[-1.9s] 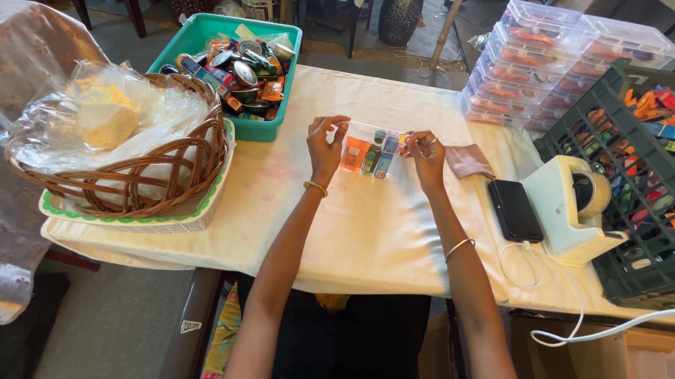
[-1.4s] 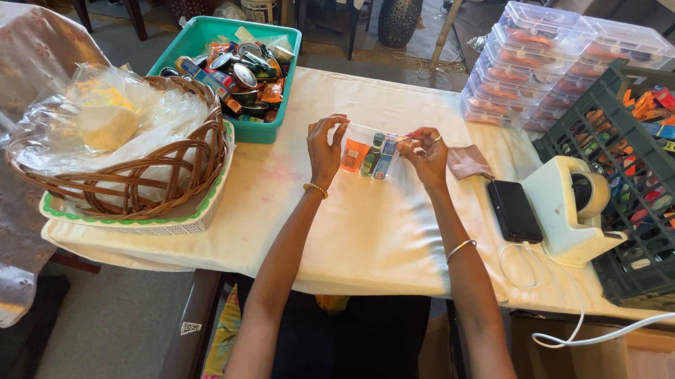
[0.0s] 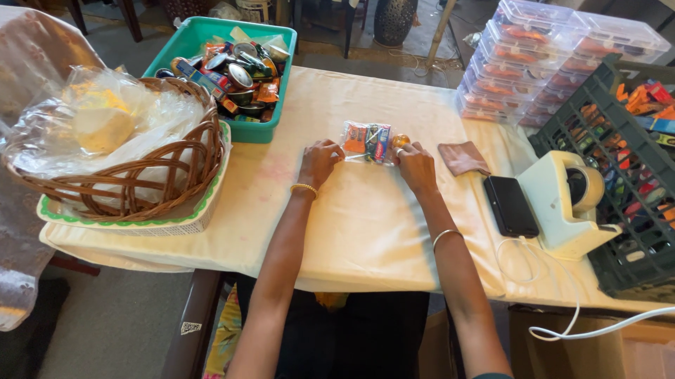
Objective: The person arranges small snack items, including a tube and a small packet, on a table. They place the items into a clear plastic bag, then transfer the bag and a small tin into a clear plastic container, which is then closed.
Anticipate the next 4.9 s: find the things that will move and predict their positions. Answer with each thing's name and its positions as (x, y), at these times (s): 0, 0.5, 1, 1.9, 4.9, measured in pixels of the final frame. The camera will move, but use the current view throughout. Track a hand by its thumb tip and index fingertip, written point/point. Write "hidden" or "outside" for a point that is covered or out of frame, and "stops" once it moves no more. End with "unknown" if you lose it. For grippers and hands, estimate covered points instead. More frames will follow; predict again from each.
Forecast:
clear plastic bag of small packets: (366, 142) (371, 142) (375, 143) (352, 148) (352, 148)
clear plastic container with hinged lid: hidden hidden outside outside (367, 82)
left hand: (341, 158)/(342, 158) (366, 166)/(357, 158) (368, 172)/(360, 166) (355, 164)/(351, 157) (290, 297)/(398, 363)
right hand: (399, 158)/(398, 157) (380, 169)/(387, 167) outside/(402, 348) outside (385, 109)/(376, 93)

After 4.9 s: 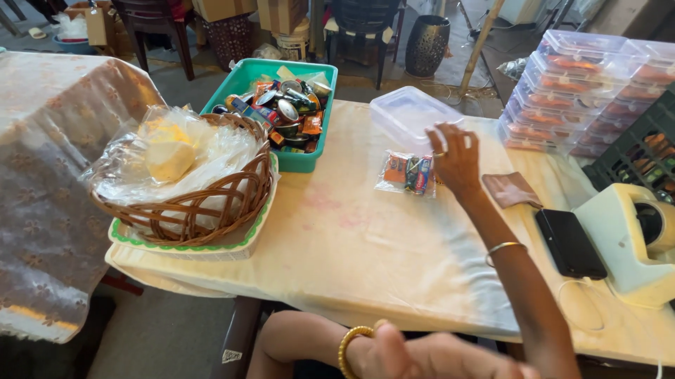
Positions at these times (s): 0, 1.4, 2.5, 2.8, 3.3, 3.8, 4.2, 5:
clear plastic container with hinged lid: (416, 118) (387, 156) (390, 161) (390, 162) (390, 161) (390, 162) (391, 168) (414, 192)
left hand: (383, 328)/outside (514, 370)/(544, 374) outside outside outside (485, 323)/(511, 297) (386, 182)/(366, 149) (393, 197)/(384, 177)
right hand: (438, 143)/(430, 128) (418, 173)/(414, 157) (394, 182)/(400, 168) (396, 182)/(401, 170) (394, 184)/(399, 169) (397, 181)/(400, 170) (410, 171)/(412, 167) (451, 154)/(450, 157)

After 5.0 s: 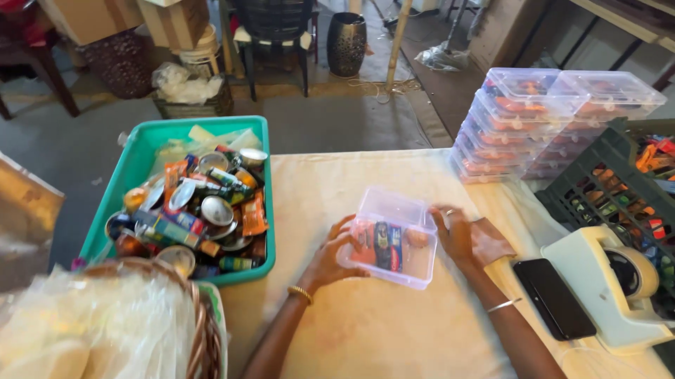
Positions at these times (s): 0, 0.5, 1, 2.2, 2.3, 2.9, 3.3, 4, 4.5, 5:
clear plastic bag of small packets: (378, 245) (378, 245) (378, 245) (379, 199) (380, 198) (402, 211) (404, 211) (402, 207) (438, 199) (408, 182)
clear plastic container with hinged lid: (390, 247) (381, 234) (343, 223) (352, 165) (351, 164) (355, 176) (357, 175) (358, 173) (361, 181) (398, 216)
left hand: (365, 270)/(355, 245) (362, 265)/(354, 233) (316, 242)/(314, 212) (334, 188)/(323, 183) (333, 189)/(322, 184) (333, 199)/(323, 193) (335, 199)/(325, 194) (335, 201)/(328, 194) (337, 196)/(331, 198) (367, 224)/(355, 224)
right hand: (433, 208)/(431, 209) (429, 195)/(431, 178) (399, 197)/(389, 196) (380, 232)/(377, 224) (387, 233)/(381, 223) (418, 227)/(428, 222) (424, 216)/(441, 221) (414, 219)/(437, 206) (468, 195)/(482, 180) (443, 170)/(455, 161)

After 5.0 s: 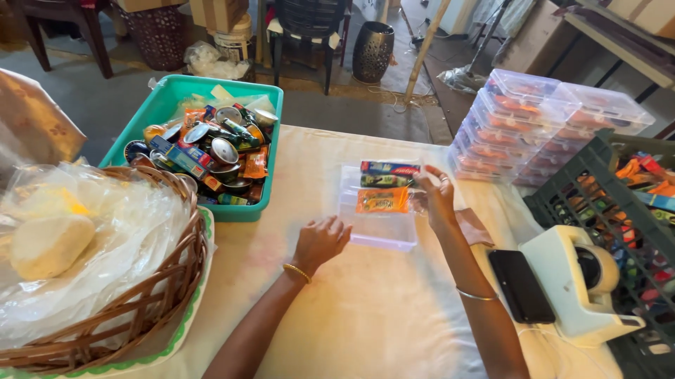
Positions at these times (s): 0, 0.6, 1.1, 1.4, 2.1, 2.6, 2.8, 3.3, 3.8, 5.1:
clear plastic bag of small packets: (386, 186) (367, 215) (367, 218) (367, 221) (360, 223) (366, 226) (366, 225) (367, 225) (367, 225) (361, 219)
small round golden tin with foil lid: (423, 197) (423, 197) (423, 197) (423, 197) (423, 197) (423, 197) (423, 197) hidden hidden (439, 189)
left hand: (349, 227)/(337, 227) (338, 212)/(326, 202) (326, 203)/(321, 202) (327, 204)/(321, 203) (334, 209)/(326, 202) (359, 248)/(356, 217) (360, 249)/(355, 215) (361, 251)/(355, 218) (362, 250)/(355, 218) (360, 241)/(348, 213)
right hand: (418, 174)/(427, 167) (392, 198)/(393, 197) (392, 206)/(396, 200) (393, 200)/(406, 179) (362, 242)/(355, 206) (381, 219)/(380, 199) (391, 227)/(386, 210) (396, 209)/(394, 203) (388, 211)/(386, 209) (431, 190)/(438, 185)

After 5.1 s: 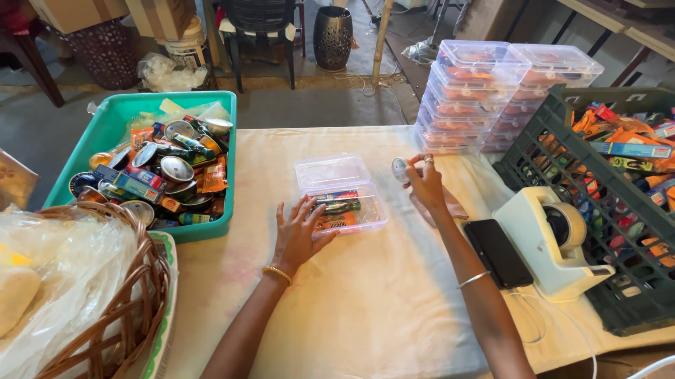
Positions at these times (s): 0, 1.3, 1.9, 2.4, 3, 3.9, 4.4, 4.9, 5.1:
small round golden tin with foil lid: (401, 169) (369, 208) (365, 208) (371, 206) (373, 204) (374, 212) stops
left hand: (338, 232)/(322, 205) (339, 230)/(323, 204) (338, 229)/(323, 203) (344, 228)/(314, 187) (344, 227)/(305, 188) (309, 202)/(286, 179) (322, 210)/(309, 188) (328, 212)/(309, 183) (330, 214)/(322, 193)
right hand: (402, 169)/(410, 163) (377, 208)/(376, 187) (372, 210)/(374, 170) (377, 209)/(383, 166) (380, 208)/(383, 166) (391, 193)/(388, 194) (380, 205)/(380, 183) (385, 205)/(380, 197) (380, 216)/(375, 200)

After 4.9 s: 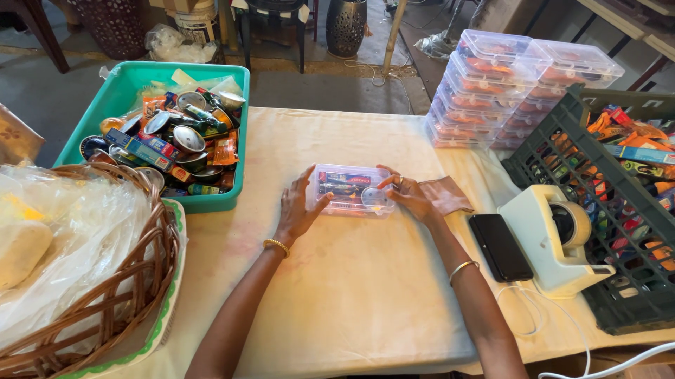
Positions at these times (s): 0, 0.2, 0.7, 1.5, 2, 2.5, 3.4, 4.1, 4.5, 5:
clear plastic bag of small packets: (345, 189) (345, 190) (345, 190) (348, 176) (374, 134) (407, 126) (412, 116) stops
clear plastic container with hinged lid: (353, 191) (353, 190) (353, 190) (356, 176) (380, 135) (411, 127) (415, 117) stops
small round golden tin with foil lid: (373, 198) (372, 198) (374, 197) (369, 178) (392, 138) (424, 130) hidden hidden hidden hidden
left hand: (330, 197)/(313, 168) (332, 200)/(326, 179) (334, 200)/(327, 179) (330, 201)/(320, 177) (359, 156)/(352, 136) (384, 147)/(384, 124) (407, 213)/(396, 189) (406, 213)/(397, 192) stops
right hand: (386, 194)/(382, 186) (380, 204)/(376, 189) (373, 225)/(373, 183) (368, 202)/(393, 166) (374, 194)/(397, 161) (387, 191)/(401, 163) (524, 108)/(528, 97) outside (672, 184)/outside outside

